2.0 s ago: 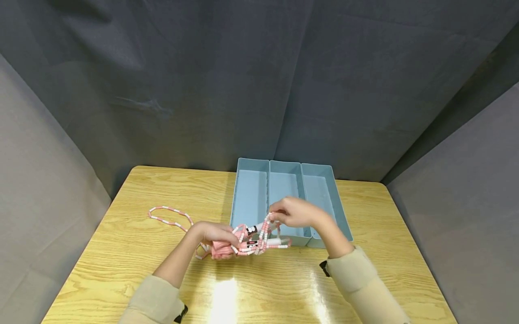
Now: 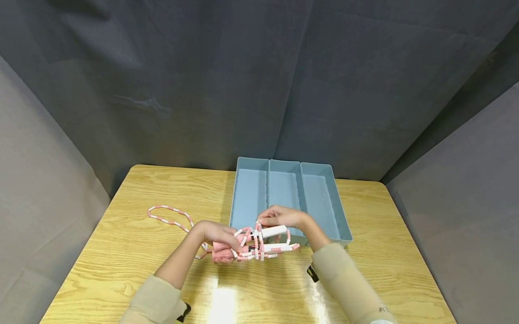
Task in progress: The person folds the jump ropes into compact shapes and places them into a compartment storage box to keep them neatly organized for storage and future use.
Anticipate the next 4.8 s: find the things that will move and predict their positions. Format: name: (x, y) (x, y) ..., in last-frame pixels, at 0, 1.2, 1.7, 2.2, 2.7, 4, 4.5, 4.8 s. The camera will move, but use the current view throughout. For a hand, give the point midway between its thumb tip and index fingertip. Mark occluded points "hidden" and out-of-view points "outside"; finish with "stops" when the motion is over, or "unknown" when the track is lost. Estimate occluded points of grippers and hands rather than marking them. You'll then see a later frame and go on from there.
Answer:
pink and white beaded jump rope: (250, 246) (245, 230) (242, 223) (240, 218) (236, 214) (230, 205) stops
left hand: (246, 253) (244, 237) (244, 232) (244, 228) (242, 224) (238, 216) stops

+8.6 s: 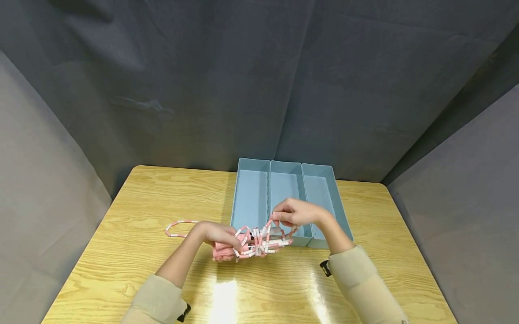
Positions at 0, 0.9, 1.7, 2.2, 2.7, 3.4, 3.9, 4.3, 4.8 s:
pink and white beaded jump rope: (250, 243) (254, 245) (254, 244) (252, 238) (247, 228) (243, 222) (240, 216) (238, 213) (235, 208)
left hand: (243, 252) (247, 254) (249, 253) (248, 248) (249, 240) (243, 232) (243, 228) (246, 222) (243, 218)
right hand: (283, 221) (281, 222) (276, 224) (272, 226) unknown

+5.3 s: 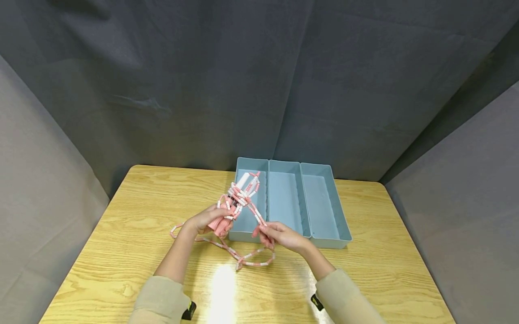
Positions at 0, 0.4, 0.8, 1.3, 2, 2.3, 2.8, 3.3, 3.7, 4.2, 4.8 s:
pink and white beaded jump rope: (232, 205) (230, 203) (228, 200) (230, 204) (238, 212) (240, 218) (242, 229) (245, 234) (248, 239) (250, 242) (252, 242)
left hand: (240, 216) (239, 213) (237, 212) (239, 215) (239, 225) (239, 230) (236, 238) (238, 242) (240, 246) (245, 250) (245, 250)
right hand: (266, 231) (268, 228) (270, 228) (269, 232) (269, 232) (270, 230) (274, 226) (278, 222) (275, 222) stops

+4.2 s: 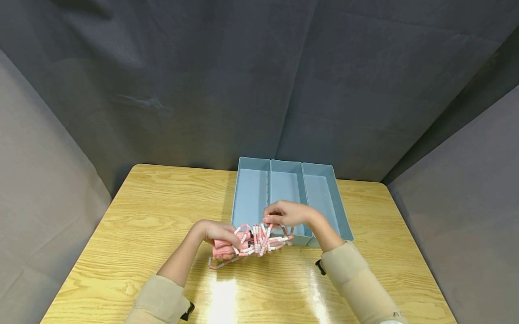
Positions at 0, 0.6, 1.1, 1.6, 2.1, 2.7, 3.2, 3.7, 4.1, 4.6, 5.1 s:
pink and white beaded jump rope: (251, 242) (253, 242) (253, 240) (252, 238) (251, 236) (249, 231) (246, 225) (245, 219) (244, 215) (243, 212) (242, 210)
left hand: (246, 250) (246, 250) (247, 249) (248, 247) (249, 243) (246, 240) (246, 235) (247, 229) (248, 227) (248, 222) (246, 221)

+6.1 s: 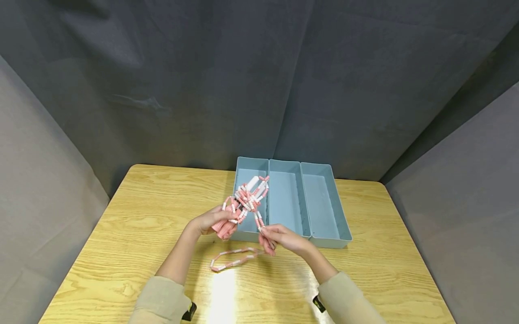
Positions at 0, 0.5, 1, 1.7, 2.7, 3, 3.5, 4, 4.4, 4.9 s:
pink and white beaded jump rope: (238, 208) (236, 206) (235, 205) (233, 205) (241, 214) (241, 220) (243, 228) (245, 234) (248, 238) (250, 239)
left hand: (244, 219) (243, 216) (241, 215) (241, 216) (242, 226) (243, 230) (243, 237) (244, 243) (247, 245) (247, 247)
right hand: (271, 236) (272, 237) (274, 238) (272, 237) (270, 235) (270, 233) (270, 230) (273, 226) (272, 224) (267, 223)

